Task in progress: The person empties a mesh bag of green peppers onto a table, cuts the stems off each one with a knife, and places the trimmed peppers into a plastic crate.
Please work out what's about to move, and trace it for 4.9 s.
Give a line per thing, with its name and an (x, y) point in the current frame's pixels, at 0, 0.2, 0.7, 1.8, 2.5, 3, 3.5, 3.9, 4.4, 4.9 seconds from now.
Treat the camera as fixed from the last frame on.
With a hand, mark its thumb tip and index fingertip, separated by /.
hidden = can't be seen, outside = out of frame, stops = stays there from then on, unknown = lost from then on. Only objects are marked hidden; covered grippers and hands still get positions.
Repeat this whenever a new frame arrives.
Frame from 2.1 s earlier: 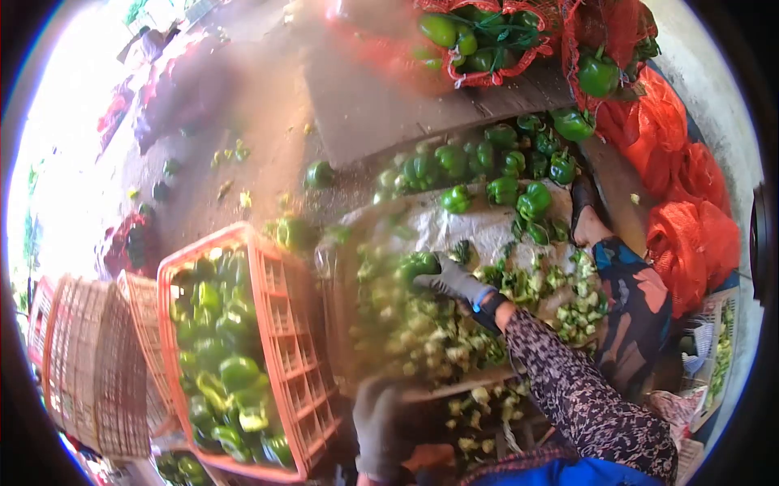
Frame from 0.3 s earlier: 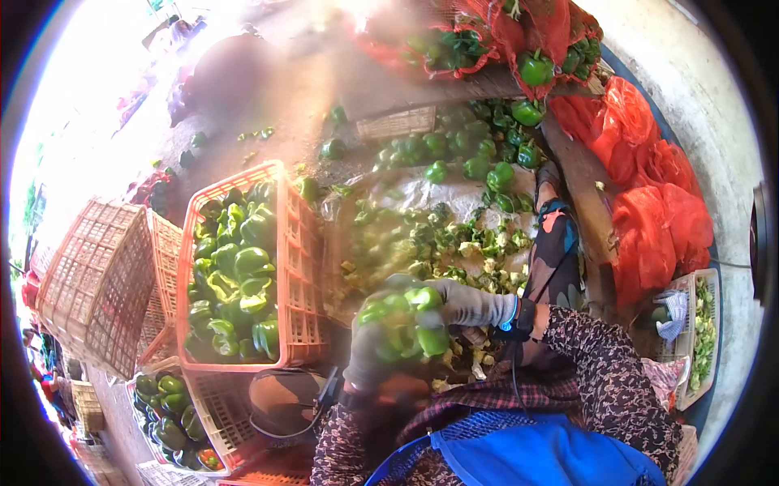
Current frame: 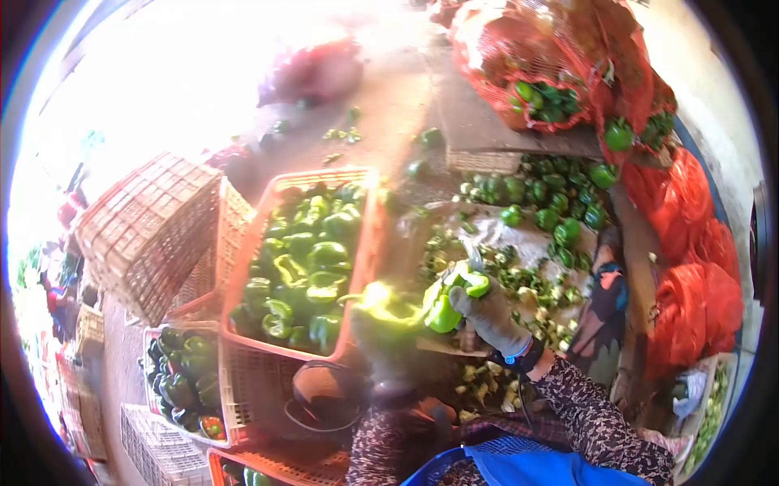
green bell pepper: (408, 306) (306, 323) (382, 292) (358, 329) hidden hidden hidden hidden hidden hidden
green bell pepper: (566, 231) (566, 231) (566, 231) (566, 231) (566, 230) (548, 252) (465, 295) (443, 301) (452, 314) (473, 324)
curved paring knife: (473, 258) hidden hidden (460, 283) (537, 273) (558, 270) (508, 289) (504, 317) (485, 347) hidden
left hand: (391, 311)/(384, 293) (293, 325)/(289, 300) (412, 317)/(362, 273) (332, 315)/(350, 301) (355, 310)/(344, 290) (325, 299)/(312, 273) (492, 328)/(451, 260) (471, 325)/(433, 267) (482, 334)/(454, 280) (479, 317)/(483, 284)
right hand: (452, 292)/(446, 280) (321, 246)/(328, 202) (373, 311)/(373, 268) (464, 311)/(460, 264) (561, 233)/(573, 220) (552, 243)/(551, 246) (519, 286)/(489, 277) (513, 335)/(510, 332) (484, 360)/(485, 354) (495, 346)/(500, 291)

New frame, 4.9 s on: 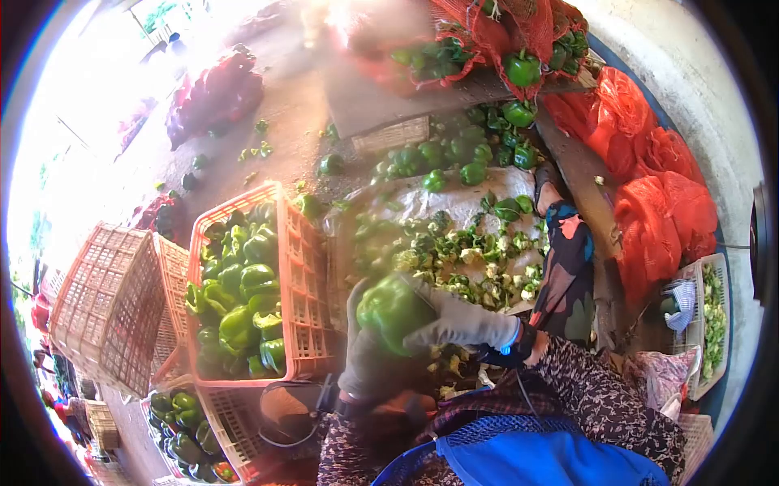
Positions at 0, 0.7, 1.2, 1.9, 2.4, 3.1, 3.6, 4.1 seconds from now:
green bell pepper: (394, 313) (446, 351) (283, 315) (328, 296) (385, 300) hidden hidden hidden
green bell pepper: hidden hidden hidden hidden hidden hidden (401, 175) (382, 263)
curved paring knife: hidden hidden hidden hidden hidden (431, 175) (424, 202) (407, 266)
left hand: (367, 319)/(377, 277) (444, 374)/(444, 332) (282, 320)/(286, 296) (364, 316)/(307, 275) (394, 307)/(379, 274) (261, 215)/(242, 211) (268, 215)/(245, 209) (399, 286)/(371, 236)
right hand: (406, 339)/(406, 275) (466, 382)/(446, 351) (267, 256)/(275, 203) (344, 318)/(337, 280) (395, 323)/(375, 297) (427, 177)/(429, 169) (404, 185)/(407, 163) (414, 284)/(380, 227)

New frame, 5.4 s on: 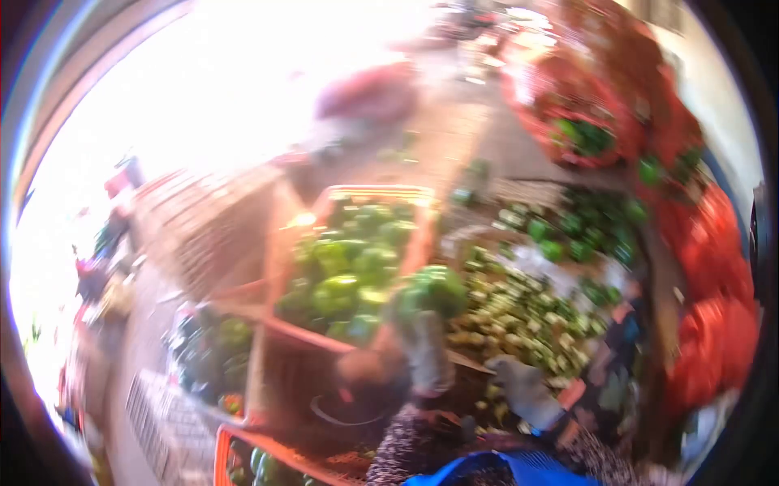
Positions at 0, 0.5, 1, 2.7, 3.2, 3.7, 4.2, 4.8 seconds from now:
green bell pepper: (431, 295) (477, 336) (405, 336) (339, 233) hidden hidden hidden hidden
red mesh bag of peppers: (633, 85) (633, 85) (633, 85) (633, 85) (633, 85) (633, 85) (671, 101) (706, 117)
curved paring knife: hidden hidden (486, 287) (517, 264) (623, 246) (681, 233) (678, 257) (699, 202)
left hand: (432, 310)/(402, 292) (489, 351)/(466, 316) (363, 339)/(396, 311) (344, 238)/(334, 227) (380, 241)/(373, 227) (493, 187)/(484, 163) (621, 107)/(618, 84) (655, 122)/(665, 89)
right hand: (498, 368)/(492, 365) (477, 364)/(483, 311) (475, 336)/(466, 297) (506, 299)/(509, 275) (542, 329)/(540, 306) (677, 243)/(673, 237) (674, 264)/(668, 259) (696, 210)/(698, 204)

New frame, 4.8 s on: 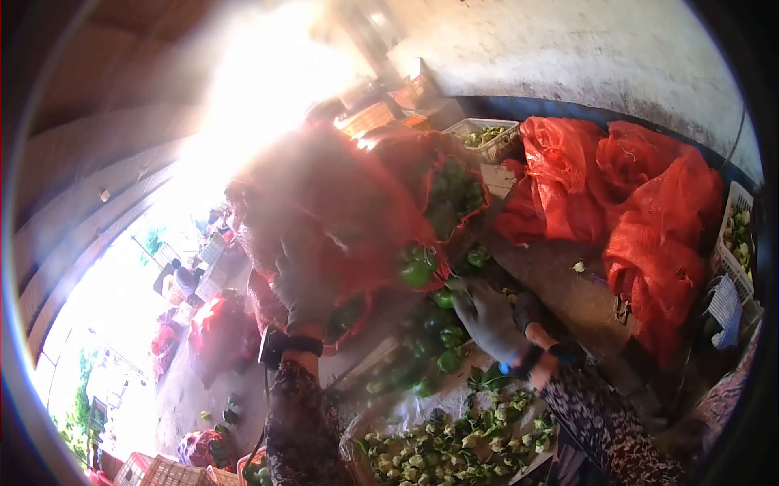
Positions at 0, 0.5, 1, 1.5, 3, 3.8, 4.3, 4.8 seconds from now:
red mesh bag of peppers: (335, 219) (326, 220) (303, 242) (355, 294) (393, 328) (390, 347) (381, 336) (346, 330)
curved paring knife: (455, 279) (399, 205) (415, 219) hidden (549, 350) (510, 324) (481, 361) (470, 353)
left hand: (334, 270)/(302, 230) (303, 271)/(304, 265) (233, 367)/(237, 363) (387, 474)/(386, 471) (445, 481)/(440, 472) (406, 462)/(407, 463) (396, 420)/(395, 415) (424, 455)/(410, 439)
right hand: (458, 296)/(457, 282) (391, 217)/(402, 206) (414, 252)/(407, 262) (470, 323)/(464, 310) (533, 369)/(531, 370) (498, 343)/(490, 337) (474, 375)/(468, 370) (460, 373)/(453, 372)

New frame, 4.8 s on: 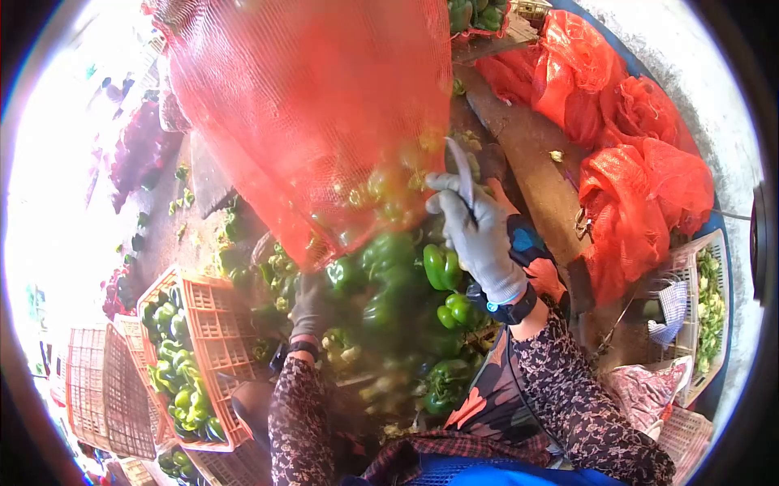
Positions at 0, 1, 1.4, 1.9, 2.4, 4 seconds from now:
green bell pepper: hidden (196, 462) (182, 450) (190, 442) (196, 450) (168, 462)
curved paring knife: (463, 174) (198, 434) (204, 453) (234, 446) hidden hidden
left hand: (339, 304)/(325, 278) (209, 484)/(194, 438) (180, 473)/(170, 425) (183, 459)/(183, 427) (185, 461)/(186, 425) (169, 477)/(162, 463)
right hand: (439, 199)/(427, 194) (217, 464)/(195, 430) (211, 464)/(215, 459) (242, 454)/(236, 444) (219, 459)/(191, 428) (170, 401)/(138, 391)

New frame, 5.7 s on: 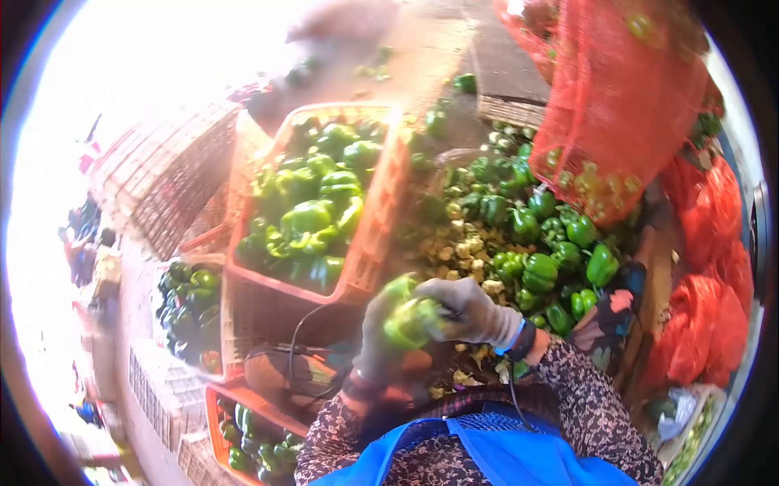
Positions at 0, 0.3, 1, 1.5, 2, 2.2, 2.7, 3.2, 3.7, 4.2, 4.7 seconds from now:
green bell pepper: (410, 313) (264, 276) hidden hidden hidden hidden hidden hidden hidden hidden hidden
green bell pepper: hidden hidden (534, 257) (542, 263) (423, 288) (389, 291) (437, 301) (451, 309) (480, 345) (321, 273) (290, 213)
curved paring knife: hidden hidden hidden hidden (471, 259) hidden hidden hidden hidden (460, 201) hidden
left hand: (392, 306)/(408, 282) (237, 296)/(239, 271) (260, 232)/(241, 224) (368, 150)/(389, 127) (443, 314)/(404, 257) (413, 310)/(361, 270) (460, 337)/(411, 287) (444, 337)/(412, 264) (490, 369)/(475, 321) (285, 273)/(315, 253) (312, 221)/(278, 192)
right hand: (422, 317)/(413, 294) (453, 279)/(450, 252) (522, 273)/(544, 247) (543, 275)/(553, 253) (471, 288)/(458, 271) (464, 299)/(457, 296) (459, 339)/(453, 323) (477, 337)/(485, 274) (493, 379)/(480, 327) (420, 247)/(434, 203) (348, 164)/(345, 137)

